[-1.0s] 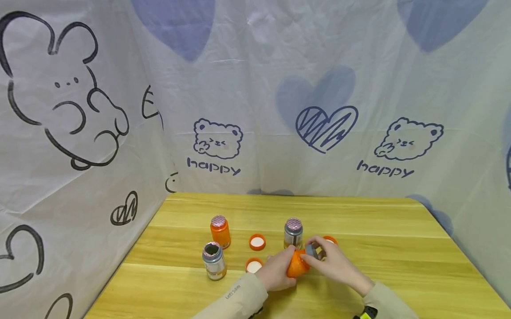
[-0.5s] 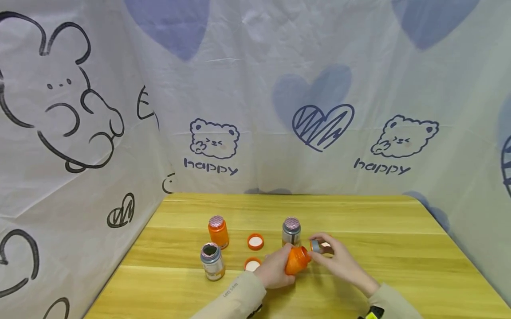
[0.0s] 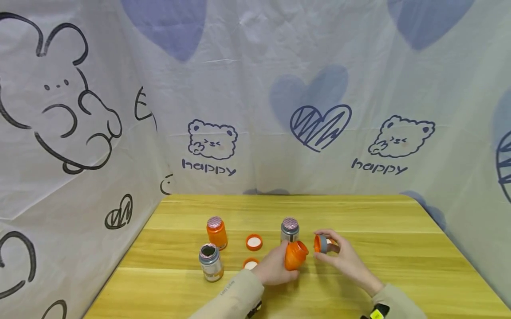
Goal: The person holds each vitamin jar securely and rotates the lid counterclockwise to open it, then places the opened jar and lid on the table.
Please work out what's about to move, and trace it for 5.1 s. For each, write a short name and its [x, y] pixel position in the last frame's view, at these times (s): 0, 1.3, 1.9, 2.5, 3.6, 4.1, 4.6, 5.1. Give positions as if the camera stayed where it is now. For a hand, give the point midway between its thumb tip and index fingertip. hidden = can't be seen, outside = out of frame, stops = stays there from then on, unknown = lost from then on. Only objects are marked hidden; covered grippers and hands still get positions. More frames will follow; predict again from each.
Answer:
gray and orange jar lid: [321, 244] [328, 245] [332, 255] [330, 265] [329, 269] stops
left hand: [293, 256] [296, 245] [295, 254] [296, 257] [293, 264] stops
right hand: [309, 239] [317, 239] [320, 249] [319, 261] [321, 264] stops

